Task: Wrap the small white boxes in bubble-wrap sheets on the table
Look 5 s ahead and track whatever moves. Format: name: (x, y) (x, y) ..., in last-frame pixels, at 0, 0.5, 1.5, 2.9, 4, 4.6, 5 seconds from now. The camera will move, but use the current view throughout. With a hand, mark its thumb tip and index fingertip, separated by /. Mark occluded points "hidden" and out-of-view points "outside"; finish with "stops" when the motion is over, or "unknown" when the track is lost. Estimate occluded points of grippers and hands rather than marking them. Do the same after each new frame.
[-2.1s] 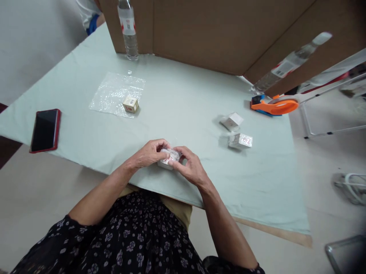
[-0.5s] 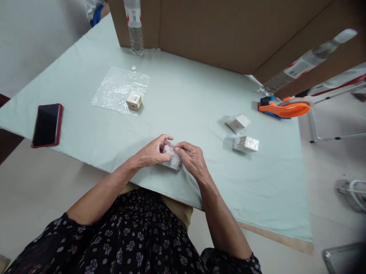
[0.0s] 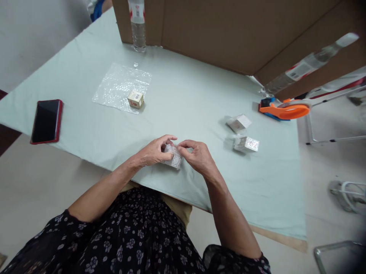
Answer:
small white box in bubble wrap: (173, 156) (173, 156) (184, 152) (226, 130) stops
small cream printed box: (136, 99) (136, 99) (136, 99) (136, 99) (168, 141) (168, 145) (165, 144)
clear bubble-wrap sheet: (122, 88) (122, 88) (122, 88) (122, 88) (159, 136) (161, 144) (158, 144)
left hand: (170, 156)/(177, 140) (171, 155)/(178, 140) (184, 148)/(186, 134) (135, 124)/(139, 119) (157, 162)/(156, 164) (147, 162)/(148, 164) (146, 162)/(149, 164)
right hand: (180, 148)/(175, 151) (177, 147)/(174, 151) (207, 164)/(202, 159) (195, 146)/(192, 140) (167, 146)/(169, 136) (167, 150)/(168, 138) (164, 150)/(166, 137)

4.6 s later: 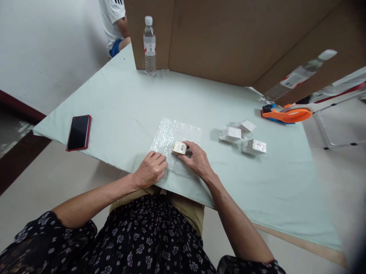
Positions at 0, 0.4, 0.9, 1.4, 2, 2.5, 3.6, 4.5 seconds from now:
small cream printed box: (180, 149) (177, 148) (175, 149) (175, 148) (175, 150) (175, 152) (169, 152) (174, 153)
clear bubble-wrap sheet: (176, 148) (174, 147) (176, 139) (177, 136) (178, 139) (178, 141) (178, 141) (187, 142)
left hand: (162, 166)/(163, 167) (162, 164)/(165, 166) (164, 155)/(167, 157) (166, 147)/(168, 148) (170, 147)/(170, 149) (171, 148)/(171, 150) (160, 148)/(152, 147) (167, 154)/(174, 155)
right hand: (179, 154)/(180, 144) (177, 154)/(178, 143) (175, 156)/(175, 144) (181, 155)/(182, 151) (180, 150)/(182, 152) (187, 150)/(182, 150) (175, 154)/(170, 150) (178, 158)/(174, 156)

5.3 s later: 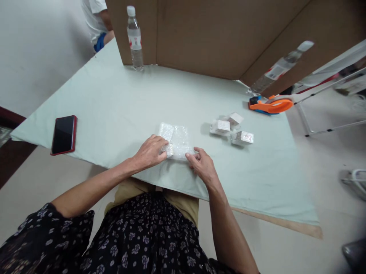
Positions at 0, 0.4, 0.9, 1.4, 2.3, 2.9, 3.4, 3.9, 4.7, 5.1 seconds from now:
clear bubble-wrap sheet: (176, 142) (176, 141) (170, 145) (170, 145) (169, 141) (175, 146) (175, 145) (175, 146) (172, 156) (170, 157)
left hand: (163, 152)/(168, 147) (164, 151)/(170, 147) (167, 157)/(171, 154) (168, 157)/(174, 154) (172, 156)/(169, 152) (172, 158)/(175, 146) (173, 158)/(177, 154) (173, 158)/(177, 153) (169, 156)/(171, 147) (166, 164)/(172, 147)
right hand: (186, 153)/(191, 147) (180, 151)/(184, 155) (181, 151)/(185, 157) (175, 149)/(178, 155) (177, 160)/(173, 160) (182, 141)/(177, 143) (185, 137)/(186, 133) (172, 135)/(175, 137) (171, 163)/(168, 153) (174, 157)/(169, 148)

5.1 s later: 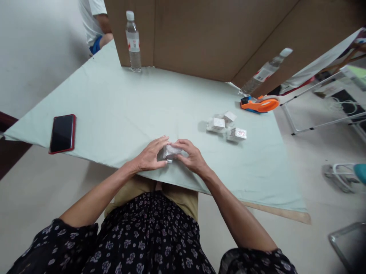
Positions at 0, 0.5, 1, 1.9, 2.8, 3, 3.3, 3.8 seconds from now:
small cream printed box: (171, 153) (170, 151) (170, 149) (171, 148) (171, 146) (171, 148) (171, 148) (168, 146)
left hand: (166, 160)/(172, 144) (169, 145)/(169, 142) (170, 154)/(168, 132) (169, 146)/(169, 133) (169, 142)/(168, 133) (169, 142)/(168, 133) (169, 141)/(166, 132) (143, 158)/(144, 148)
right hand: (175, 153)/(169, 145) (173, 145)/(173, 149) (172, 136)/(172, 140) (175, 137)/(173, 140) (179, 137)/(174, 138) (187, 140)/(182, 139) (188, 153)/(186, 147) (193, 174)/(191, 169)

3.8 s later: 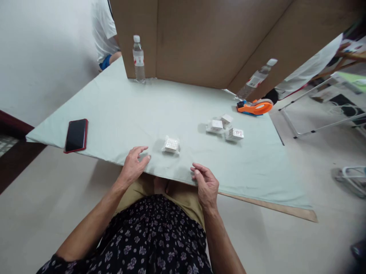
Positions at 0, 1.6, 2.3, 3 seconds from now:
left hand: (148, 155)/(149, 147) (236, 270)/(247, 263) (222, 218)/(243, 211) (227, 204)/(247, 204)
right hand: (195, 170)/(193, 166) outside (307, 140)/(288, 128) (291, 127)/(268, 123)

